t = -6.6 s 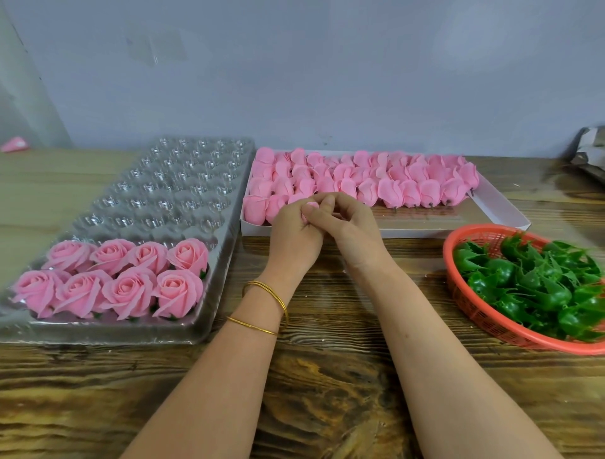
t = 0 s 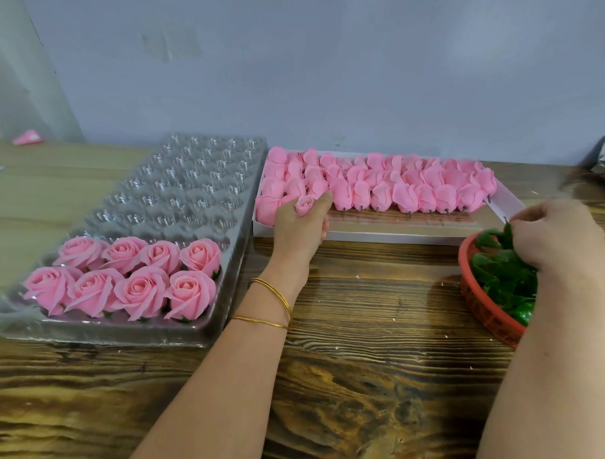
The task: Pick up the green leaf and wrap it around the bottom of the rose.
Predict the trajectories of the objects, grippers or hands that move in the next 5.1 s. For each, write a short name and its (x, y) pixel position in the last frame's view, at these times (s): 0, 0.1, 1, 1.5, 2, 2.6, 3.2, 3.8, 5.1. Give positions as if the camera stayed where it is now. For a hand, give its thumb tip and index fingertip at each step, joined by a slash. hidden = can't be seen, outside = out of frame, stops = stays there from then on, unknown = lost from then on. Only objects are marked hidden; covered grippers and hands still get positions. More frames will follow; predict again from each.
pink rose bud: (304, 205) (304, 205) (304, 206) (304, 206) (305, 206) (305, 205) (317, 209) (326, 215) (297, 206)
green plastic leaf calyx: hidden hidden (432, 251) (432, 251) (432, 251) (431, 253) (378, 212) (353, 237) (335, 282)
left hand: (329, 191)/(330, 216) (329, 191)/(328, 215) (329, 192)/(328, 215) (328, 191)/(327, 214) (329, 191)/(328, 216) (329, 191)/(327, 216) (341, 197)/(347, 222) (356, 209)/(360, 220) (314, 199)/(321, 212)

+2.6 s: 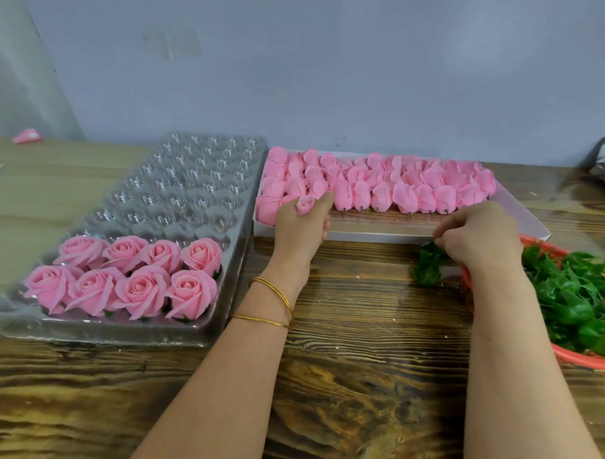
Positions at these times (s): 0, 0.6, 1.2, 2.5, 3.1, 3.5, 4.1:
pink rose bud: (305, 205) (318, 209) (326, 215) (297, 206) (300, 207) (305, 211) (306, 209)
green plastic leaf calyx: (431, 254) (379, 212) (354, 237) (336, 281) (334, 256) (337, 247) (336, 235)
left hand: (330, 191)/(328, 216) (342, 197)/(347, 222) (356, 209)/(361, 220) (315, 199)/(322, 212) (314, 185)/(318, 209) (321, 180)/(324, 209) (315, 179)/(325, 204)
right hand: (445, 235)/(433, 232) (393, 202)/(385, 198) (364, 229)/(358, 223) (321, 274)/(326, 251) (321, 275)/(323, 242) (323, 263)/(331, 219) (328, 251)/(330, 209)

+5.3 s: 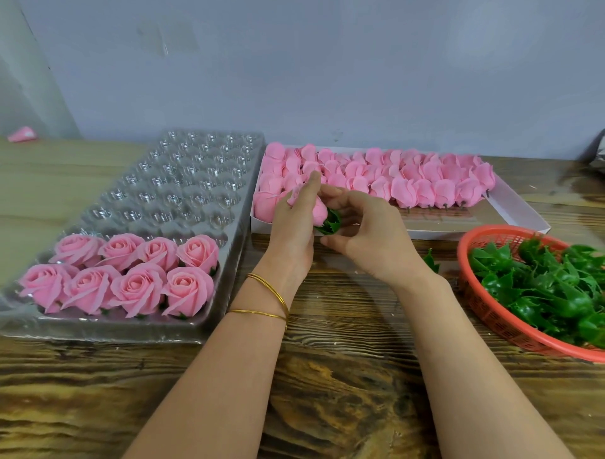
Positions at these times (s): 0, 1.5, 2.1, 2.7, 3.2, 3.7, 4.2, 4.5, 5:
green plastic leaf calyx: (330, 222) (328, 219) (328, 218) (326, 219) (326, 215) (326, 217) (323, 211) (320, 217) (322, 216)
left hand: (319, 176)/(336, 193) (319, 173)/(334, 205) (321, 173)/(337, 207) (322, 173)/(341, 195) (318, 169)/(342, 192) (326, 171)/(349, 179) (323, 176)/(340, 200) (323, 175)/(332, 208) (321, 173)/(340, 192)
right hand: (322, 240)/(318, 203) (317, 234)/(323, 207) (317, 235)/(328, 209) (318, 238)/(322, 210) (334, 219)/(327, 207) (327, 226)/(334, 199) (319, 230)/(335, 207) (318, 218)/(319, 212) (325, 212)/(317, 214)

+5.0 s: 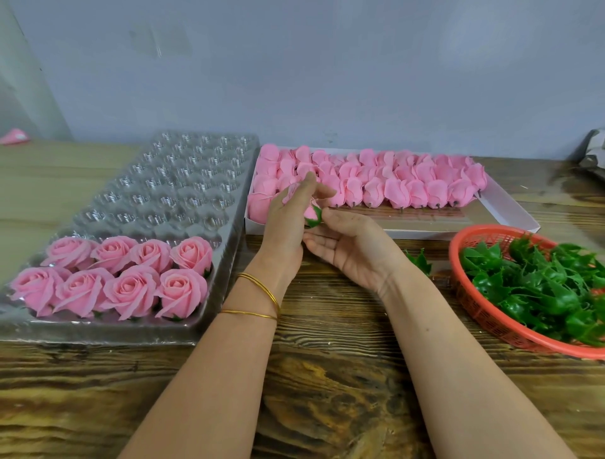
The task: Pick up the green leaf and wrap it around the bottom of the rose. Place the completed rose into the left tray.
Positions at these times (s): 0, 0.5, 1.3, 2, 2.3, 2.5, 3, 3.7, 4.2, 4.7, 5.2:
pink rose bud: (301, 201) (304, 203) (306, 204) (311, 210) (311, 209) (312, 207) (318, 199) (311, 203) (318, 207) (323, 215) (324, 212)
green plastic leaf calyx: (315, 217) (314, 221) (316, 223) (317, 228) (316, 229) (316, 228) hidden hidden hidden hidden hidden
left hand: (314, 174)/(332, 193) (318, 178)/(337, 189) (321, 177)/(343, 192) (326, 179)/(351, 191) (332, 186)/(352, 197) (340, 188)/(349, 187) (355, 212)/(344, 199) (353, 205)/(348, 210) (345, 201)/(334, 222) (332, 214)/(340, 227) (337, 210)/(342, 216)
right hand: (318, 213)/(309, 215) (314, 229)/(309, 212) (320, 222)/(306, 213) (321, 231)/(317, 215) (318, 233)/(310, 214) (317, 230)/(309, 210) (322, 227)/(315, 202) (320, 230)/(306, 204) (344, 192)/(345, 192) (323, 194)/(310, 208) (309, 202)/(306, 191)

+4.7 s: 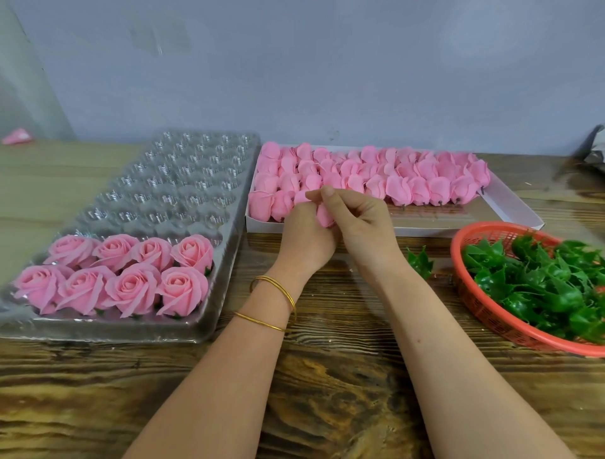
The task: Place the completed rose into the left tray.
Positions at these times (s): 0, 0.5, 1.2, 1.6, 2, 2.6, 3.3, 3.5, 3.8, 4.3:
pink rose bud: (324, 213) (325, 209) (321, 207) (333, 215) (331, 222) (331, 212) (327, 211) (330, 210) (337, 221) (335, 225)
left hand: (333, 211)/(341, 224) (338, 207)/(342, 214) (325, 210)/(334, 222) (350, 218)/(350, 224) (342, 226)/(358, 228) (333, 209)/(339, 219) (333, 210)/(341, 227) (353, 230)/(352, 227) (352, 253)/(359, 242) (360, 253)/(365, 223)
right hand: (324, 192)/(310, 206) (310, 199)/(307, 189) (304, 212)/(303, 219) (339, 184)/(333, 196) (322, 198)/(325, 207) (308, 200)/(306, 193) (302, 209)/(305, 221) (310, 215)/(308, 201) (339, 192)/(331, 188) (316, 209)/(315, 204)

